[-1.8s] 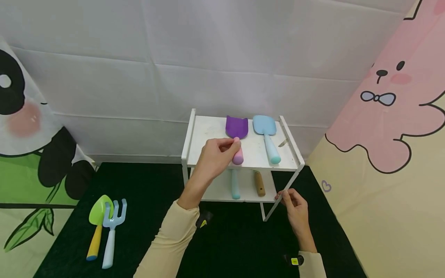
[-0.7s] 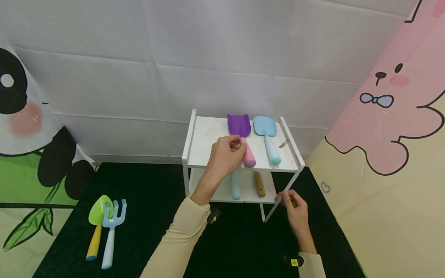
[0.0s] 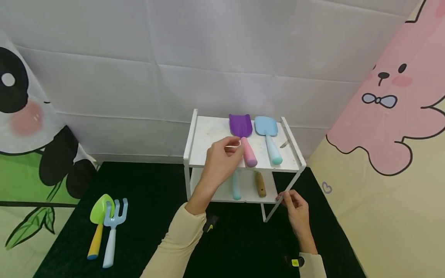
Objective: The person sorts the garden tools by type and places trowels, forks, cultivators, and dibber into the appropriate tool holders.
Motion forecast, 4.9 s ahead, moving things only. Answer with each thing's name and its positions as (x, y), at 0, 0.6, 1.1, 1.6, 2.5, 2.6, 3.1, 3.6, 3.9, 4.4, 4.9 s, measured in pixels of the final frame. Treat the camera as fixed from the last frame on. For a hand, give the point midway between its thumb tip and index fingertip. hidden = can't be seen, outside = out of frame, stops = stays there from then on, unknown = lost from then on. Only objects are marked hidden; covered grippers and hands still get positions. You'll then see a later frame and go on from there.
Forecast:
left hand: (236, 143) (229, 152) (222, 166) (210, 182) (190, 201) (188, 203) (177, 211) (168, 218) (161, 223) (147, 228) (132, 229)

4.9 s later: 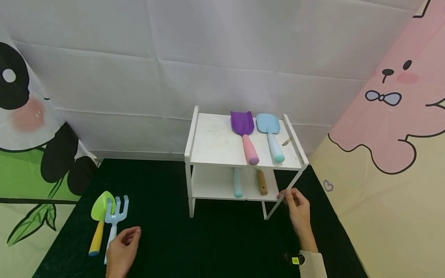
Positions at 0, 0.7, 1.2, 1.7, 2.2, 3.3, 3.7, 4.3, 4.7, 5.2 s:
light blue garden fork: (115, 224) (115, 224) (114, 224) (115, 225) (117, 227) (130, 231) (135, 233) (147, 234) (156, 237) (168, 242)
left hand: (134, 226) (109, 232) (105, 236) (106, 238) (111, 241) (128, 246) (133, 247) (143, 246) (151, 249) (162, 255)

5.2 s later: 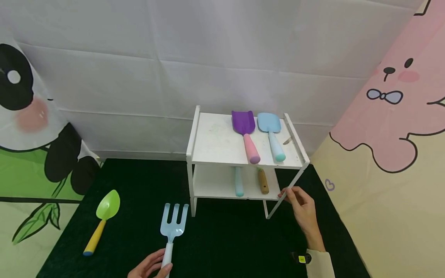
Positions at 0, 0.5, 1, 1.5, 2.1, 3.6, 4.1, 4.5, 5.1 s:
light blue garden fork: (170, 240) (185, 239) (198, 231) (206, 216) (209, 198) (216, 180) (216, 178) stops
left hand: (164, 253) (177, 253) (191, 245) (199, 231) (204, 211) (213, 188) (211, 181) (208, 177) (209, 177)

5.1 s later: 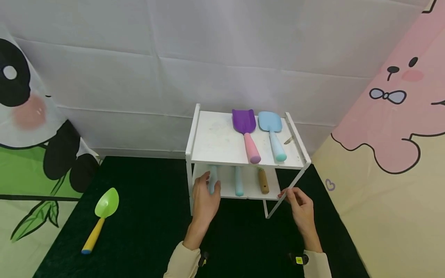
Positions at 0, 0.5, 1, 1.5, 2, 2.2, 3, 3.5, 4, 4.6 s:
left hand: (209, 177) (209, 185) (203, 192) (192, 198) (181, 205) (176, 207) (165, 215) (155, 219) (142, 222) (127, 225)

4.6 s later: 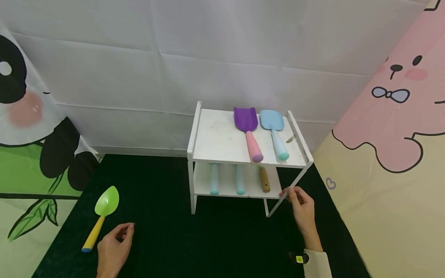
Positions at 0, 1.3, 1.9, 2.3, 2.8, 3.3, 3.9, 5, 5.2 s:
green trowel with yellow handle: (103, 215) (102, 216) (102, 216) (103, 217) (104, 219) (107, 219) (118, 223) (130, 222) (133, 222)
left hand: (127, 224) (91, 225) (89, 229) (90, 230) (95, 232) (101, 235) (114, 238) (128, 240) (130, 239)

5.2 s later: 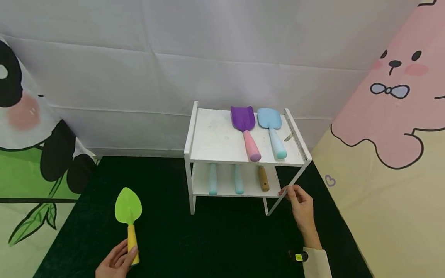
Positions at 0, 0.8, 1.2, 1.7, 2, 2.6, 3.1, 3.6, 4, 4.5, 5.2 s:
green trowel with yellow handle: (131, 224) (143, 224) (152, 221) (163, 219) (169, 216) (182, 206) (194, 194) (202, 182) (203, 172) (206, 165) (208, 157)
left hand: (129, 241) (138, 241) (147, 238) (157, 237) (164, 234) (175, 226) (187, 216) (193, 206) (193, 194) (194, 184) (195, 172)

